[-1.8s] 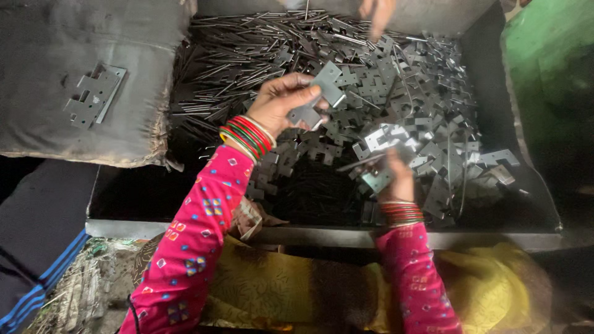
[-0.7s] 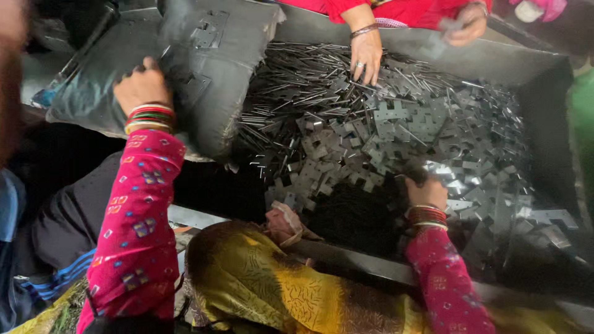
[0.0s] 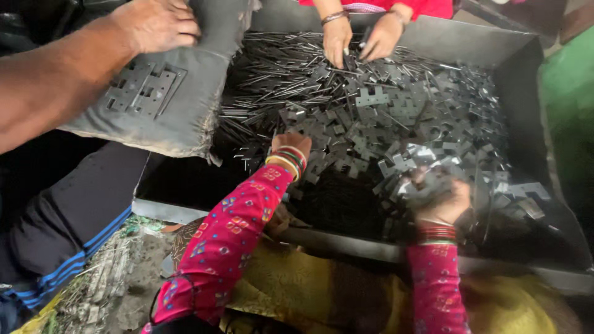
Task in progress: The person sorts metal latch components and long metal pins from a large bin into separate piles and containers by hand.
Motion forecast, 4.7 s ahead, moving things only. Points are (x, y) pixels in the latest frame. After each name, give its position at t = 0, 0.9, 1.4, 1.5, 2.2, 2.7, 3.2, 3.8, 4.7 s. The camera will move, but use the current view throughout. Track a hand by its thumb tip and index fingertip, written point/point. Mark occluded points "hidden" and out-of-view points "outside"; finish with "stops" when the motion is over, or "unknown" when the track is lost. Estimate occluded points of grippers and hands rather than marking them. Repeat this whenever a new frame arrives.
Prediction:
notched steel hinge plate: (430, 190) (343, 144) (376, 129) (374, 155) (178, 60) (161, 81) stops
notched steel hinge plate: hidden (345, 189) (394, 198) (381, 192) hidden hidden hidden hidden hidden
notched steel hinge plate: hidden hidden hidden hidden hidden (434, 160) (399, 193) (319, 120) (333, 106)
left hand: (307, 139)/(301, 148) (339, 141)/(333, 140) (350, 145)/(347, 121) (355, 168)/(357, 154) (182, 81)/(175, 65) (308, 130)/(298, 121) (287, 129)/(286, 132) (329, 109)/(321, 98) (314, 123)/(314, 117)
right hand: (453, 176)/(443, 169) (337, 197)/(340, 187) (404, 179)/(394, 174) (402, 180)/(382, 177) (423, 164)/(445, 156) (459, 162)/(456, 162) (423, 174)/(404, 175) (319, 175)/(324, 174) (384, 166)/(394, 163)

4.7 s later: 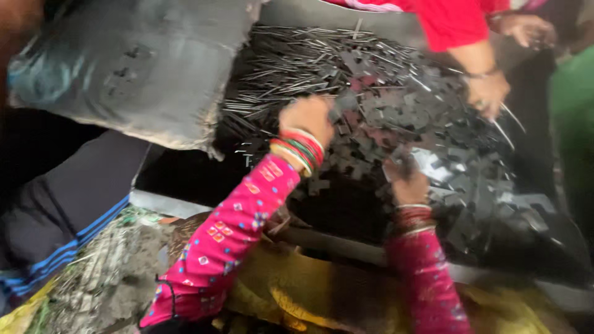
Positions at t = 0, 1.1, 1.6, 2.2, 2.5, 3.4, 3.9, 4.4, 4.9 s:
notched steel hinge plate: (342, 104) hidden (135, 76) hidden hidden hidden hidden hidden hidden
notched steel hinge plate: hidden hidden (417, 179) (408, 169) hidden hidden hidden hidden hidden
notched steel hinge plate: hidden hidden hidden hidden hidden (441, 206) (412, 193) (328, 97) (176, 86)
left hand: (322, 121)/(323, 114) (303, 138)/(299, 129) (344, 160)/(336, 147) (315, 149)/(315, 150) (317, 154)/(316, 147) (344, 178)/(349, 171) (375, 160)/(373, 160) (316, 110)/(311, 101) (241, 71)/(221, 56)
right hand: (390, 167)/(400, 164) (410, 171)/(432, 161) (445, 170)/(445, 167) (400, 169)/(404, 169) (348, 182)/(350, 173) (460, 182)/(451, 182) (428, 179)/(416, 174) (357, 161)/(349, 158) (329, 177)/(330, 171)

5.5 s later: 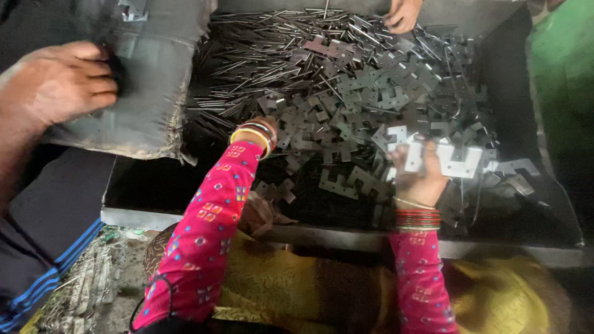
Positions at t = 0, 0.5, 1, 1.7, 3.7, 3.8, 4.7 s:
notched steel hinge plate: (444, 160) (313, 85) (324, 97) (138, 37) (139, 74) stops
notched steel hinge plate: hidden hidden hidden hidden (367, 156) (370, 165) (110, 57)
left hand: (271, 138)/(268, 133) (307, 88)/(311, 82) (332, 93)/(333, 97) (135, 46)/(138, 53) (372, 164)/(352, 139) (365, 179)/(354, 160) (126, 62)/(107, 48)
right hand: (432, 143)/(424, 136) (307, 152)/(303, 146) (391, 141)/(377, 138) (329, 192)/(339, 179) (377, 161)/(374, 150) (374, 164)/(380, 150) (375, 153)/(380, 151)

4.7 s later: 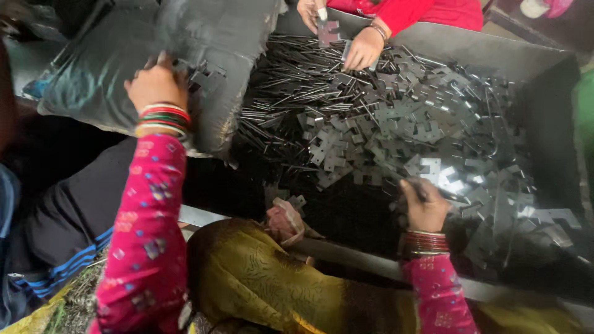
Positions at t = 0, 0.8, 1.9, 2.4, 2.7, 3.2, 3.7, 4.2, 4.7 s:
notched steel hinge plate: (172, 67) hidden (171, 80) hidden hidden hidden hidden hidden hidden
notched steel hinge plate: hidden (303, 157) (357, 183) (299, 79) (156, 57) (143, 86) stops
notched steel hinge plate: hidden hidden hidden hidden hidden hidden hidden (323, 186) (325, 139)
left hand: (183, 71)/(170, 58) (294, 154)/(289, 151) (348, 189)/(352, 168) (276, 101)/(276, 82) (148, 72)/(143, 61) (311, 135)/(303, 134) (213, 125)/(212, 120) (308, 173)/(307, 169) (323, 120)/(325, 121)
right hand: (404, 182)/(409, 180) (335, 195)/(339, 189) (367, 176)/(353, 182) (415, 198)/(429, 200) (415, 200)/(432, 203) (416, 190)/(420, 183) (388, 191)/(391, 189) (332, 203)/(341, 192) (445, 175)/(426, 180)

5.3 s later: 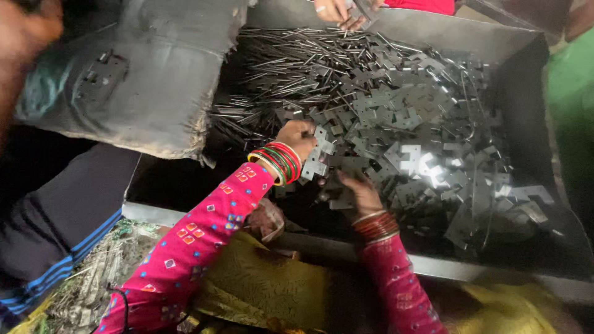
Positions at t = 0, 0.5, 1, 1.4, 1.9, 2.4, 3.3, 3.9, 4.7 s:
notched steel hinge plate: (317, 153) (317, 163) (316, 146) (136, 71) (141, 83) (141, 83) (141, 83) hidden hidden
notched steel hinge plate: (342, 186) (347, 181) (359, 178) hidden hidden hidden hidden hidden hidden
notched steel hinge plate: hidden hidden hidden hidden (409, 173) (323, 148) (341, 145) (230, 54) (136, 88)
left hand: (312, 141)/(312, 135) (322, 134)/(317, 135) (312, 141)/(312, 118) (157, 66)/(142, 36) (293, 169)/(285, 157) (315, 144)/(314, 135) (349, 150)/(343, 142) (227, 83)/(226, 73) (208, 142)/(214, 130)
right hand: (344, 175)/(335, 167) (363, 165)/(348, 165) (376, 159)/(358, 157) (357, 183)/(364, 173) (440, 170)/(411, 162) (335, 182)/(337, 173) (387, 171)/(374, 169) (393, 198)/(406, 186) (464, 184)/(457, 176)

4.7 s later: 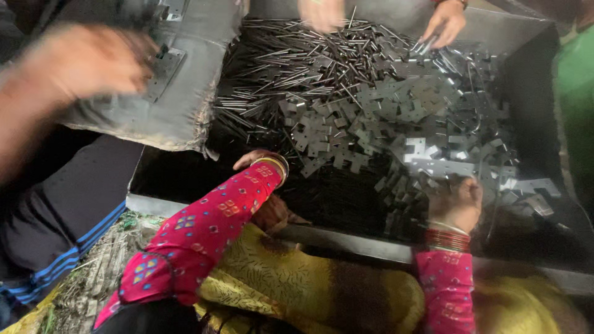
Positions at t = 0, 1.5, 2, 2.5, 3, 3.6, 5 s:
notched steel hinge plate: (444, 169) (351, 139) (282, 65) (94, 73) stops
notched steel hinge plate: hidden hidden (299, 179) (299, 179) (295, 174) (325, 118) (212, 38)
left hand: (214, 133)/(219, 122) (342, 151)/(338, 137) (259, 94)/(258, 80) (223, 70)/(204, 55) (323, 182)/(322, 173) (329, 107)/(331, 109) (202, 66)/(201, 66)
right hand: (470, 179)/(464, 172) (392, 172)/(380, 164) (398, 182)/(412, 174) (404, 189)/(415, 175) (399, 187)/(406, 179) (405, 161)/(396, 154) (407, 179)/(418, 168)

